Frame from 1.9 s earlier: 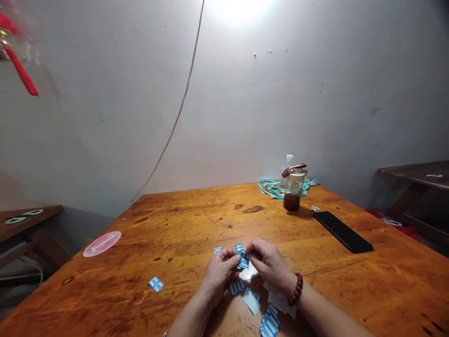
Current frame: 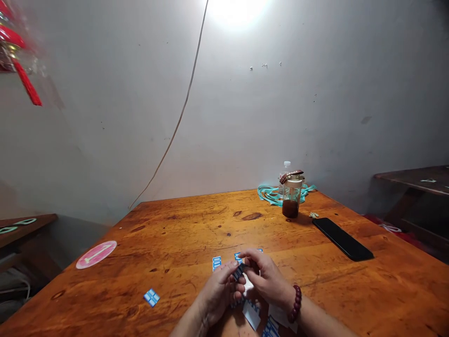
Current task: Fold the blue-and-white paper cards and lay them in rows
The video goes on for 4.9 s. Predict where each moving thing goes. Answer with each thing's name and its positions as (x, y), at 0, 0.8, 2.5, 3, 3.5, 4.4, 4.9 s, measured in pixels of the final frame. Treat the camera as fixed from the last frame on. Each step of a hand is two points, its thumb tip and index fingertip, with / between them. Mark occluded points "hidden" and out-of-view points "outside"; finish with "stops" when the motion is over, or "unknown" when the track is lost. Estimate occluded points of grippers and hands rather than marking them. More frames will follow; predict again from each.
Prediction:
small stack of blue-and-white cards: (239, 271) (242, 262) (246, 256) (250, 256) (245, 258) (239, 266) (245, 258)
right hand: (247, 269)/(239, 264) (244, 261)/(244, 260) (257, 255)/(256, 254) (256, 257)/(256, 256) (253, 257)/(252, 258) (246, 262)/(240, 261) (249, 256)/(247, 253)

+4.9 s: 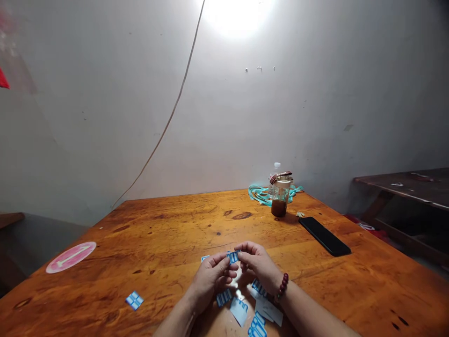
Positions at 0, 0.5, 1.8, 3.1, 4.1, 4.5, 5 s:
small stack of blue-and-white cards: (234, 256) (232, 257) (236, 270) (233, 265) (241, 255) (250, 246) (210, 300)
left hand: (232, 258)/(236, 258) (231, 256)/(233, 258) (240, 271)/(238, 269) (236, 262)/(237, 266) (228, 253)/(230, 257) (226, 256)/(228, 258) (181, 246)/(184, 246)
right hand: (238, 255)/(236, 251) (238, 255)/(236, 254) (241, 261)/(237, 263) (235, 278)/(227, 254) (245, 250)/(244, 253) (253, 241)/(255, 244) (216, 290)/(213, 292)

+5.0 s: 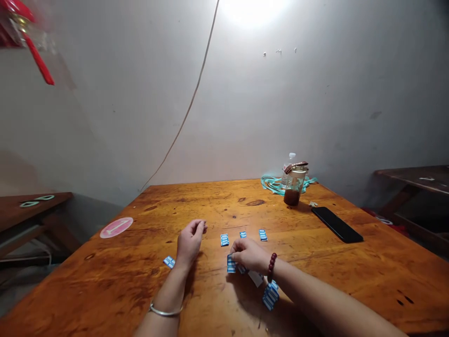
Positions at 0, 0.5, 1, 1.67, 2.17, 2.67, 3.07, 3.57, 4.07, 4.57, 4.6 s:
blue-and-white paper card: (241, 269) (241, 269) (241, 269) (241, 269) (241, 269) (241, 269) (241, 269) (243, 254) (244, 241) (245, 245) (246, 245)
blue-and-white paper card: (255, 278) (255, 278) (255, 278) (255, 278) (255, 278) (255, 278) (255, 278) (260, 276) (260, 260) (262, 250) (261, 249)
left hand: (205, 221)/(207, 222) (206, 228)/(208, 230) (208, 229)/(209, 231) (208, 229)/(209, 231) (209, 230)/(209, 232) (210, 230)/(210, 232) (234, 244)/(236, 247) (247, 259)/(249, 261) (245, 241)/(248, 240) (249, 239)/(250, 240) (249, 240)/(251, 241)
right hand: (235, 257)/(232, 259) (232, 255)/(228, 257) (231, 256)/(227, 257) (230, 256)/(226, 251) (229, 257)/(225, 253) (244, 242)/(237, 242) (256, 258)/(252, 256) (264, 264)/(260, 265) (267, 255)/(259, 255) (262, 243)/(262, 243) (261, 242)/(262, 242)

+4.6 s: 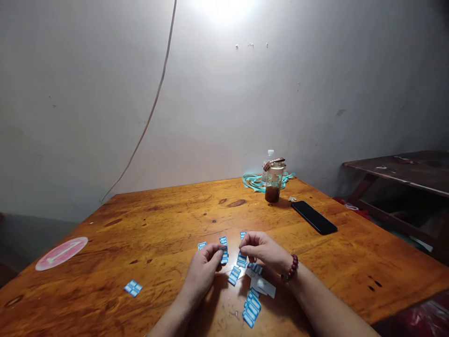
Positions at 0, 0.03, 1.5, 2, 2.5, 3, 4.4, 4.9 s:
blue-and-white paper card: (224, 256) (225, 256) hidden (232, 253) (218, 243) (221, 246) (229, 252) (230, 254)
blue-and-white paper card: (241, 259) (240, 259) hidden (234, 254) hidden hidden hidden hidden
blue-and-white paper card: (234, 275) (234, 275) (234, 275) (234, 275) (232, 276) (235, 276) (231, 252) (233, 254)

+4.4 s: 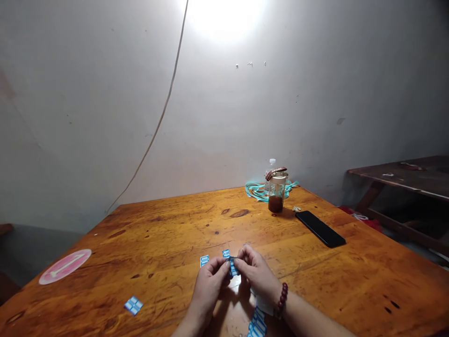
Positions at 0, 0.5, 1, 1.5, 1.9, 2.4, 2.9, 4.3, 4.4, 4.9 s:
blue-and-white paper card: (260, 286) (260, 286) (260, 286) (260, 286) (257, 278) (257, 271) (239, 269) (244, 282) (243, 281) (242, 291)
left hand: (232, 262)/(233, 267) (232, 263)/(236, 269) (235, 265)/(238, 269) (225, 258)/(227, 259) (228, 260)/(231, 261) (231, 262)/(232, 264) (237, 267)/(238, 272) (233, 265)/(233, 267) (234, 265)/(234, 266) (231, 267)/(231, 270)
right hand: (235, 259)/(239, 263) (238, 263)/(241, 268) (236, 262)/(238, 265) (254, 280)/(251, 271) (261, 283)/(254, 277) (258, 272)/(256, 271) (239, 273)/(240, 269) (253, 289)/(248, 277) (250, 277)/(246, 270) (249, 286)/(246, 282)

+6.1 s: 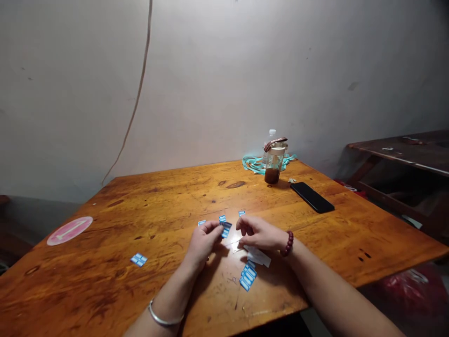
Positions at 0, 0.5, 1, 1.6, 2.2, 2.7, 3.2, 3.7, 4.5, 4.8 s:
blue-and-white paper card: (250, 267) (241, 268) (238, 261) (230, 231) (227, 228) (226, 228) (227, 230) stops
right hand: (241, 245)/(238, 237) (247, 264)/(243, 263) (244, 261)/(241, 256) (233, 229)/(237, 229) (229, 226)/(235, 233) (227, 229)/(229, 234) (230, 224)/(234, 229) (229, 225)/(229, 224) (231, 224)/(232, 226) (230, 224)/(232, 227)

